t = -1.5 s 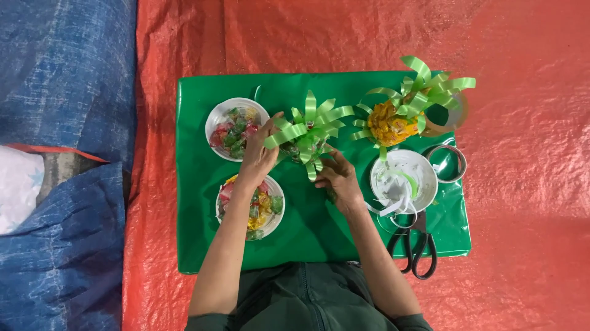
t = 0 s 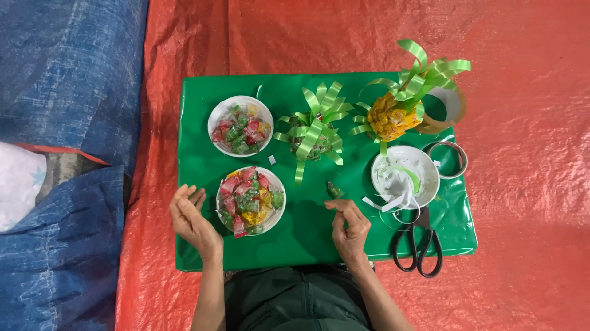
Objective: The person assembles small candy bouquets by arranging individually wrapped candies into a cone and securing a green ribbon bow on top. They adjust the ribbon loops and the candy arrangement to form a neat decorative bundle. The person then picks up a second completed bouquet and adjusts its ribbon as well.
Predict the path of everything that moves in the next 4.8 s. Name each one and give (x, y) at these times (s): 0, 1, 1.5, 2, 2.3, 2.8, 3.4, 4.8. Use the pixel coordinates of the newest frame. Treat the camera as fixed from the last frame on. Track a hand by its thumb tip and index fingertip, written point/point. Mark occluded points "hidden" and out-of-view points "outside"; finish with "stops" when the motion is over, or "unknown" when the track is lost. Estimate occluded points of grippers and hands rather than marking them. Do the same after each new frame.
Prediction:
left hand: (181, 199)/(187, 186) (182, 198)/(192, 188) (191, 175)/(202, 162) (264, 132)/(272, 116) (271, 133)/(278, 119) (284, 145)/(284, 128) (295, 158)/(287, 139) (316, 158)/(302, 122)
right hand: (342, 209)/(330, 206) (345, 210)/(338, 209) (342, 202)/(335, 193) (320, 177)/(320, 161) (320, 174)/(319, 160) (341, 168)/(338, 160) (345, 158)/(338, 150) (330, 156)/(344, 141)

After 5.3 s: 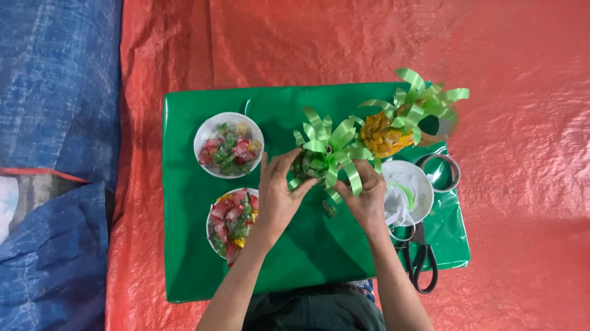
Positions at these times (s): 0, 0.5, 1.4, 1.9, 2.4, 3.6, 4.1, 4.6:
left hand: (315, 180)/(300, 150) (315, 178)/(297, 147) (277, 191)/(270, 173) (304, 192)/(293, 168) (317, 183)/(306, 157) (305, 199)/(294, 157) (303, 191)/(296, 158) (303, 192)/(298, 162)
right hand: (332, 182)/(343, 167) (335, 179)/(341, 168) (353, 187)/(356, 170) (361, 190)/(360, 184) (336, 175)/(340, 163) (319, 203)/(347, 159) (303, 194)/(331, 170) (305, 189)/(327, 166)

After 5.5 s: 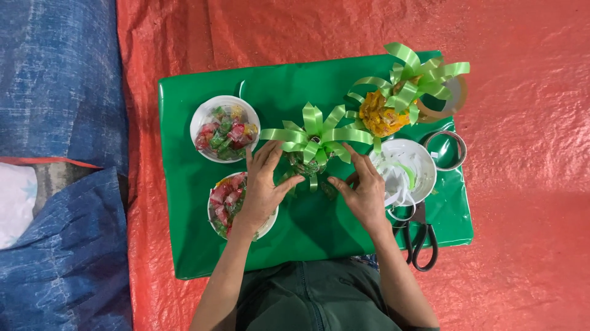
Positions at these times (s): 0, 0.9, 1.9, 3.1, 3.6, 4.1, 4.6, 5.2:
left hand: (302, 179)/(285, 143) (309, 174)/(292, 144) (309, 176)/(288, 139) (309, 177)/(277, 135) (312, 190)/(310, 191) (316, 171)/(319, 171) (316, 170)/(320, 169) (298, 171)/(300, 170)
right hand: (328, 181)/(346, 145) (316, 173)/(332, 146) (330, 164)/(345, 165) (330, 166)/(342, 161) (331, 165)/(340, 161) (329, 163)/(336, 154) (329, 166)/(337, 155) (334, 171)/(322, 167)

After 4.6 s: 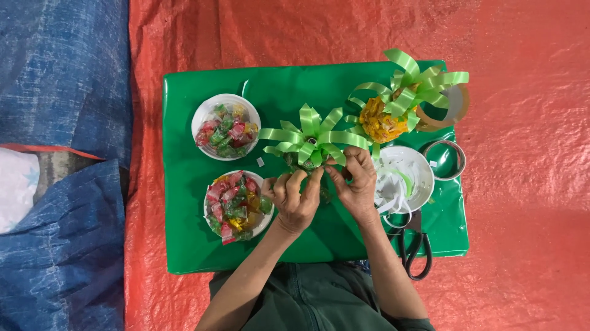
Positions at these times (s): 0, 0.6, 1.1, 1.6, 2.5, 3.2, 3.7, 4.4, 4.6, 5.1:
left hand: (314, 171)/(319, 170) (296, 170)/(298, 170) (294, 171)/(296, 170) (293, 172)/(295, 169) (292, 172)/(295, 171) (311, 180)/(313, 181) (313, 172)/(319, 171) (315, 171)/(318, 167) stops
right hand: (328, 168)/(337, 157) (332, 173)/(321, 168) (331, 168)/(319, 167) (329, 170)/(322, 166) (334, 167)/(337, 160) (333, 161)/(335, 152) (332, 165)/(334, 156) stops

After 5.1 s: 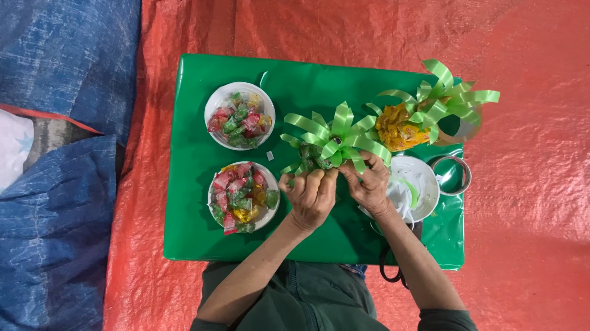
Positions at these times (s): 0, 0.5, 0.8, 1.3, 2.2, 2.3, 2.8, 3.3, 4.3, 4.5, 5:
left hand: (330, 170)/(332, 172) (328, 171)/(331, 170) (311, 177)/(310, 166) (296, 161)/(307, 140) (294, 170)/(301, 151) (297, 174)/(303, 155) (292, 165)/(287, 148) (313, 166)/(300, 133) (319, 175)/(302, 136) (318, 173)/(301, 137) (318, 174)/(308, 143)
right hand: (340, 168)/(343, 162) (339, 167)/(341, 162) (340, 169)/(346, 161) (339, 167)/(358, 150) (341, 153)/(353, 137) (341, 149)/(352, 140) (357, 171)/(361, 167) (331, 178)/(336, 175) (326, 171)/(332, 163) (325, 171)/(332, 162) (324, 175)/(349, 136)

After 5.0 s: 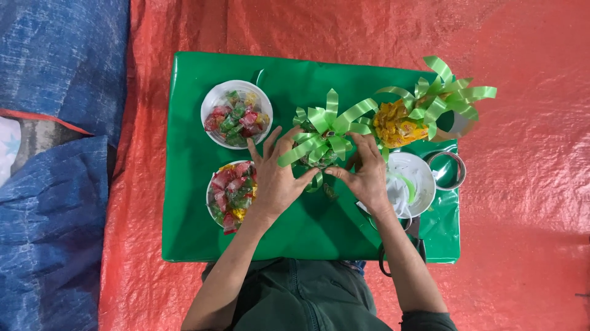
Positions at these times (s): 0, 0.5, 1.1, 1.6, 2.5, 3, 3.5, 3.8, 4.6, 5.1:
left hand: (317, 171)/(308, 141) (319, 169)/(304, 136) (315, 173)/(300, 133) (287, 166)/(291, 127) (312, 172)/(304, 139) (313, 166)/(303, 135) (299, 175)/(299, 138) (287, 174)/(283, 138) (206, 210)/(201, 194) (320, 183)/(314, 178)
right hand: (324, 172)/(347, 133) (322, 169)/(343, 136) (344, 171)/(357, 142) (334, 191)/(336, 172) (319, 173)/(346, 131) (323, 169)/(343, 133) (343, 154)/(355, 132) (351, 158)/(364, 132) (332, 217)/(333, 205) (339, 186)/(338, 176)

